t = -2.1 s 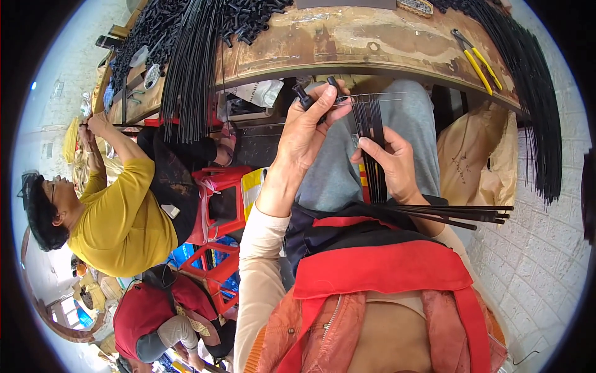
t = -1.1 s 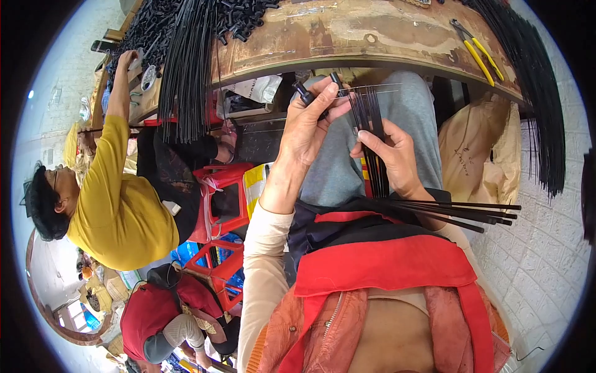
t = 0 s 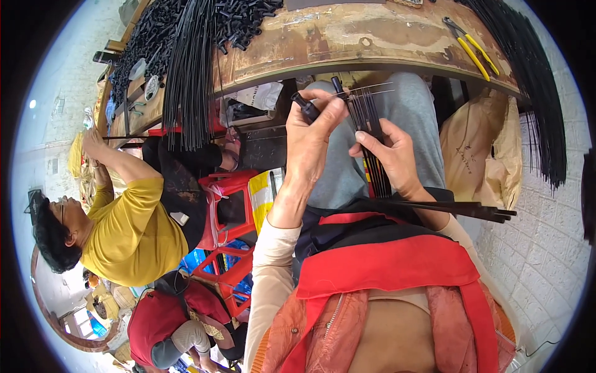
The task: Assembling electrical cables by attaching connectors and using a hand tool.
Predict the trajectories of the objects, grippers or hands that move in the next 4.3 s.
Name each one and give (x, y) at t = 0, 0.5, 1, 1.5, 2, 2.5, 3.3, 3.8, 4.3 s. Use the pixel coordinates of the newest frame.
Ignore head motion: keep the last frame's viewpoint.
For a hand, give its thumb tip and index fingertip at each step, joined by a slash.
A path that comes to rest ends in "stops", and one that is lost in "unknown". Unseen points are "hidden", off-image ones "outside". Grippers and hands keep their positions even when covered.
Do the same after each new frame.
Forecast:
wide black plastic sleeve connector: (306, 106) (310, 107) (315, 110) (316, 121) (333, 71) (332, 70) (331, 68) (340, 72) (335, 75)
left hand: (336, 104)/(325, 94) (343, 104)/(339, 88) (341, 106)/(344, 92) (336, 109)/(352, 102) (352, 77)/(365, 74) (331, 73)/(339, 70) (333, 76)/(333, 69) (337, 78)/(340, 68) (341, 101)/(320, 67)
right hand: (360, 135)/(358, 130) (364, 125)/(358, 121) (363, 127)/(353, 121) (361, 129)/(349, 122) (360, 128)/(347, 117) (359, 126)/(347, 115) stops

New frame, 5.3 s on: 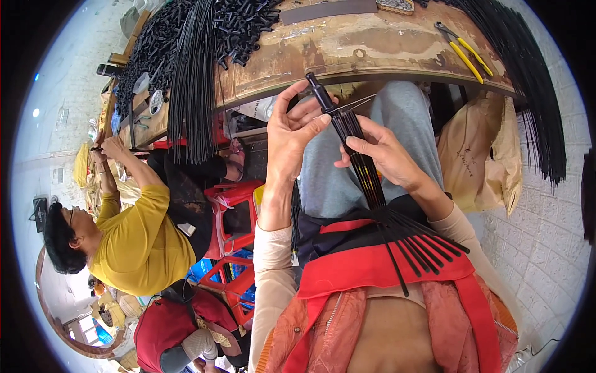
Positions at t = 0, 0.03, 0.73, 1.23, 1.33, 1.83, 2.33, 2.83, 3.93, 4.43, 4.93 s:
bundle of black ribs threaded on wire: (360, 160) (361, 160) (361, 161) (350, 154) (350, 149) (351, 139) (348, 142) (345, 143) (346, 149) (348, 151) (349, 145)
wide black plastic sleeve connector: (319, 92) (321, 92) (326, 89) (314, 93) (316, 86) (316, 80) (310, 85) (314, 86) (324, 70) (321, 72) (330, 69)
left hand: (329, 120)/(307, 85) (331, 121)/(308, 85) (332, 119)/(328, 93) (325, 124)/(321, 103) (326, 120)/(323, 97) (328, 112)/(326, 90) (324, 116)/(322, 96) (327, 121)/(327, 96) (348, 114)/(335, 98) (353, 115)/(344, 101) (358, 107)/(350, 98)
right hand: (351, 140)/(337, 126) (351, 140)/(337, 126) (353, 137)/(338, 127) (348, 139)/(345, 131) (350, 136)/(347, 130) (352, 124)/(342, 121) (347, 123)/(338, 124) (348, 130)/(342, 129) (350, 128)/(351, 116) (347, 127)/(346, 116) (354, 119)/(351, 110)

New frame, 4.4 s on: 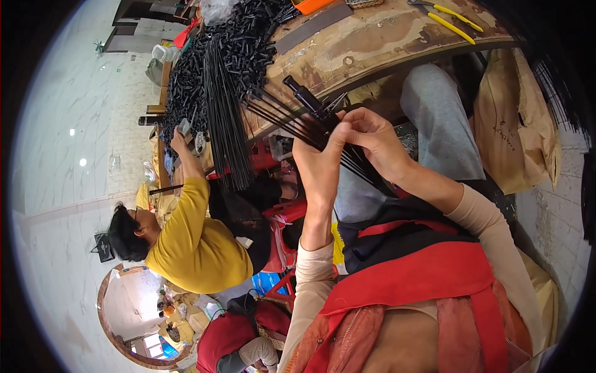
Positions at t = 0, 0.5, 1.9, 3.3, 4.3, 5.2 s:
bundle of black ribs threaded on wire: (349, 156) (350, 150) (352, 161) (353, 141) (344, 155) (351, 149)
wide black plastic sleeve connector: (304, 95) (310, 90) (311, 110) (338, 114) (333, 119) (346, 110)
yellow-handled pliers: (445, 18) (445, 18) hidden (423, 10) (389, 153) (403, 152)
left hand: (342, 123)/(334, 113) (344, 114)/(337, 109) (344, 135)/(346, 129) (376, 135)/(375, 132) (364, 150)/(375, 137) (370, 143)/(384, 120)
right hand: (344, 135)/(342, 125) (351, 125)/(346, 117) (353, 139)/(334, 141) (422, 21)/(432, 7) (412, 154)/(392, 135) (427, 171)/(419, 154)

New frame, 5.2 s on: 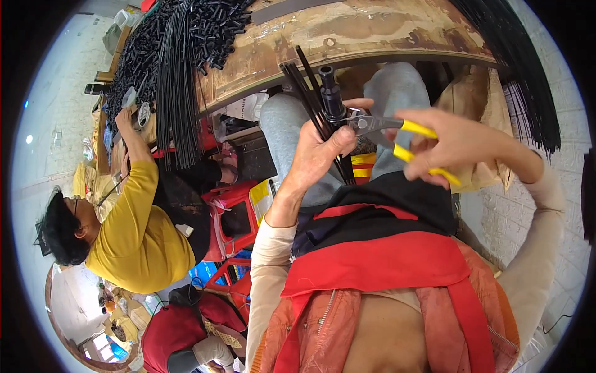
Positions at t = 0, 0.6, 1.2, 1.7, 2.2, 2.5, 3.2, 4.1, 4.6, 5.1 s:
bundle of black ribs threaded on wire: (329, 131) (326, 129) (323, 129) (322, 130) (315, 132) (323, 128) (317, 120) (325, 134) (328, 131) (328, 129)
wide black plastic sleeve connector: (331, 89) (323, 86) (319, 92) (319, 92) (314, 95) (325, 88) (312, 82) (328, 98) stops
yellow-handled pliers: (400, 140) (395, 120) (386, 142) (388, 128) (385, 137) (395, 128) (387, 106) (405, 145) (410, 142) (403, 146)
left hand: (356, 126)/(366, 107) (349, 122)/(361, 104) (351, 126)/(363, 112) (346, 127)/(357, 112) (336, 130)/(347, 121) (348, 124)/(352, 128) (339, 111)/(338, 120) (353, 132)/(347, 132) (355, 133)/(349, 132) (357, 128)/(355, 98)
right hand: (411, 163)/(398, 146) (406, 142)/(406, 126) (394, 141)/(388, 144) (403, 137)/(397, 114) (385, 146)/(390, 136) (393, 140)/(404, 138) (407, 119)/(373, 84) (417, 179)/(403, 138) (420, 170)/(403, 141) (413, 172)/(397, 141)

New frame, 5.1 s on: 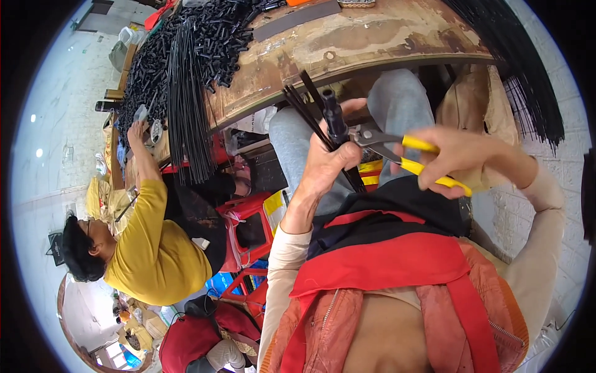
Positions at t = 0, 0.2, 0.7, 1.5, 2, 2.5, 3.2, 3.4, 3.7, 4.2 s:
bundle of black ribs threaded on wire: (332, 143) (327, 139) (328, 144) (326, 144) (329, 139) (315, 116) (325, 130) (316, 144) (311, 154) (323, 168)
wide black plastic sleeve connector: (332, 111) (326, 107) (322, 112) (327, 112) (334, 109) (307, 87) (319, 96) (308, 110) (302, 114) (315, 123)
yellow-handled pliers: (406, 154) (397, 132) (393, 139) (386, 145) (387, 141) (370, 6) outside (324, 22) (334, 121) (354, 138)
left hand: (359, 140)/(357, 110) (356, 131)/(356, 109) (357, 146)/(363, 124) (361, 145)/(358, 131) (365, 145)/(358, 132) (324, 103)/(332, 91) (338, 116)/(346, 107) (324, 126)/(336, 115) (289, 141)/(331, 115) (302, 153)/(346, 125)
right hand: (417, 178)/(400, 149) (413, 155)/(402, 121) (413, 162)/(405, 138) (396, 156)/(393, 143) (399, 159)/(410, 157) (383, 18)/(376, 10) outside (329, 52)/(328, 49) (333, 134)/(336, 123) (351, 143)/(348, 127)

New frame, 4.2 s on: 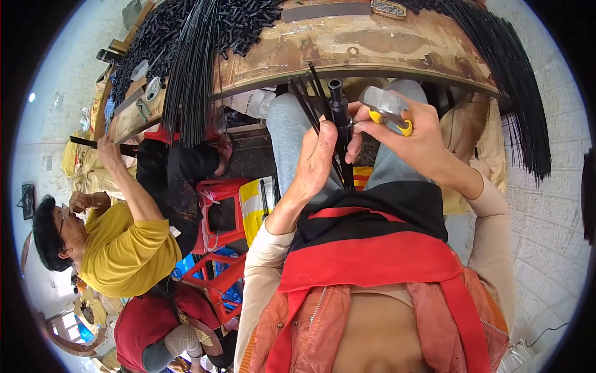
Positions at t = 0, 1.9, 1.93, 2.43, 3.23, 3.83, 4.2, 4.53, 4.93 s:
bundle of black ribs threaded on wire: (335, 145) (296, 111) (280, 103) (380, 95) (371, 135) (365, 138) (371, 132) (374, 130) (364, 101)
yellow-handled pliers: (388, 112) (412, 57) (419, 56) stops
left hand: (323, 122)/(362, 111) (252, 64)/(288, 63) (218, 64)/(258, 55) (252, 90)/(285, 71) (368, 115)/(370, 104) (364, 119)/(361, 109) (364, 112)/(369, 110) (362, 122)/(364, 114) (364, 95)/(360, 86)
right hand: (366, 128)/(366, 113) (401, 76)/(408, 65) (407, 72)/(414, 61) (471, 119)/(474, 102) (377, 118)/(381, 107) (374, 131)/(389, 118) (380, 124)/(391, 108) (378, 113)/(387, 99) (416, 15)/(424, 10)

